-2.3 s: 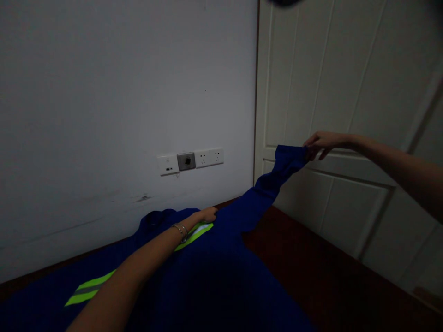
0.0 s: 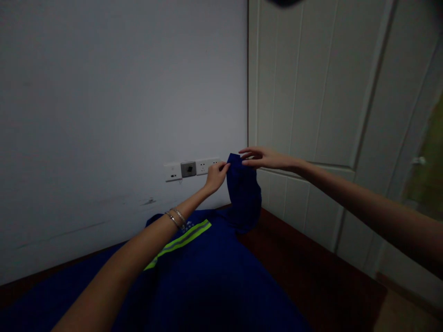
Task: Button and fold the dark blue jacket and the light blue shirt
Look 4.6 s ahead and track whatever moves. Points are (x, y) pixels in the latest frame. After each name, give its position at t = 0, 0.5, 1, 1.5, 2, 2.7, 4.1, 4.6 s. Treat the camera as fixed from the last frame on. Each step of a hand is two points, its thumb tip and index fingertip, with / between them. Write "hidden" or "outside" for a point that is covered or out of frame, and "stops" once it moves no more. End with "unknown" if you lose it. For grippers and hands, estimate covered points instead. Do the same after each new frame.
dark blue jacket with reflective stripe: (170, 286) (169, 290) (172, 287) (180, 276) (179, 275) (178, 280) (173, 314) (166, 321)
left hand: (230, 164)/(231, 170) (228, 154)/(230, 158) (231, 195)/(233, 194) (239, 235)/(237, 224) (243, 225)/(240, 214) (245, 225)/(238, 214) (160, 251)/(165, 245) (100, 304)/(101, 284)
right hand: (245, 167)/(237, 156) (248, 162)/(247, 152) (274, 152)/(272, 151) (269, 171)/(266, 168) (264, 170)/(268, 171) (257, 181)/(255, 181) (225, 234)/(229, 225) outside

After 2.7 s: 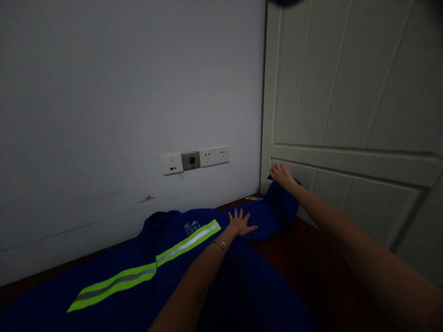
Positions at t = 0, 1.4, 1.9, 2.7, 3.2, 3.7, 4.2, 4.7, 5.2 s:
dark blue jacket with reflective stripe: (180, 290) outside outside outside (164, 330) (161, 328) (170, 310) (170, 313) (161, 329)
left hand: (258, 226)/(249, 213) (158, 259)/(163, 250) (82, 326)/(88, 296) (30, 326)/(46, 311) unknown
right hand: (273, 174)/(270, 174) (234, 236)/(239, 225) outside unknown

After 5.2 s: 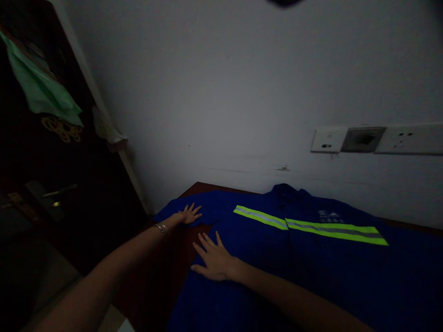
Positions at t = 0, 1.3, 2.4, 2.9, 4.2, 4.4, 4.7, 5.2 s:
dark blue jacket with reflective stripe: (291, 263) (287, 260) (283, 249) (285, 250) (291, 251) (291, 252) (290, 251) (284, 255)
left hand: (202, 216)/(204, 210) (279, 186)/(276, 187) (270, 170)/(269, 175) (279, 176)/(276, 176) (309, 184)/(307, 183) (307, 182)/(308, 180) (325, 195)/(327, 188) (349, 242)/(343, 226)
right hand: (193, 271)/(193, 245) outside/(433, 233) (306, 174)/(304, 173) (329, 184)/(324, 183) (402, 212)/(397, 213) (404, 207)/(402, 209) (429, 218)/(423, 215) outside

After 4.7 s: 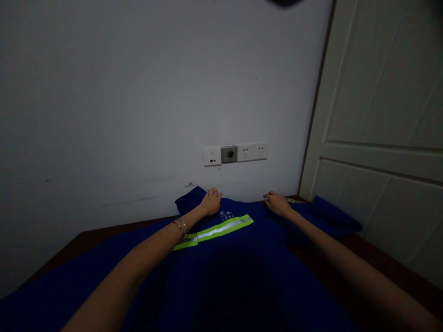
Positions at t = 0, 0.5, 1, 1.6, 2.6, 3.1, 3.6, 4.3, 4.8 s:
dark blue jacket with reflective stripe: (204, 272) (202, 278) (200, 279) (203, 274) (207, 277) (206, 281) (201, 286) (190, 296) (195, 301)
left hand: (220, 203)/(221, 196) (237, 237)/(234, 224) (163, 238)/(167, 234) (144, 249)/(148, 237) (140, 244)/(144, 238) (60, 274)/(65, 276) unknown
right hand: (264, 200)/(264, 198) (287, 228)/(289, 219) (235, 215)/(236, 207) (178, 211)/(177, 215) (171, 242)/(176, 229) (174, 242)/(179, 230) (177, 242)/(180, 230) (170, 243)/(170, 234) (147, 260)/(148, 250)

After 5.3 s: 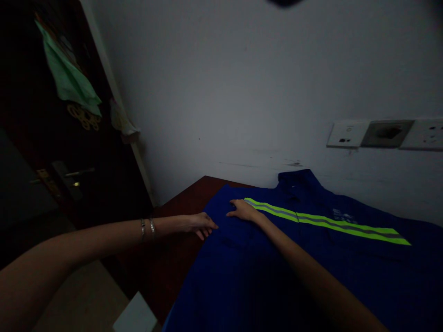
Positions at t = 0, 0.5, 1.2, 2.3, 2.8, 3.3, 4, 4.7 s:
left hand: (220, 229)/(215, 232) (242, 216)/(242, 216) (253, 209)/(257, 210) (261, 220)/(270, 199) (263, 226)/(281, 212) (263, 227)/(265, 228) (261, 217)/(270, 204) (269, 216)/(274, 208)
right hand: (228, 215)/(228, 204) (267, 193)/(264, 190) (298, 239)/(275, 208) (302, 209)/(292, 206) (286, 215)/(280, 208) (288, 208)/(280, 214) (276, 214)/(271, 216) (282, 211)/(274, 211)

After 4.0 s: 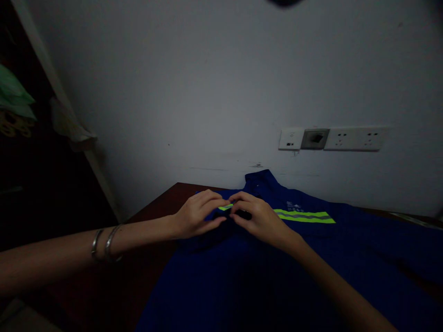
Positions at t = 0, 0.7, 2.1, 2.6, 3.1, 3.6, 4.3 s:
dark blue jacket with reflective stripe: (267, 255) (266, 255) (267, 255) (262, 250) (261, 246) (262, 244) (264, 244)
left hand: (221, 220)/(228, 207) (228, 218)/(233, 210) (208, 214)/(208, 220) (115, 165)/(115, 168) unknown
right hand: (234, 215)/(231, 218) (237, 213)/(232, 213) (247, 210)/(243, 212) (258, 199)/(256, 203) (240, 208)/(238, 203) (222, 199)/(224, 193) (223, 200)/(226, 195)

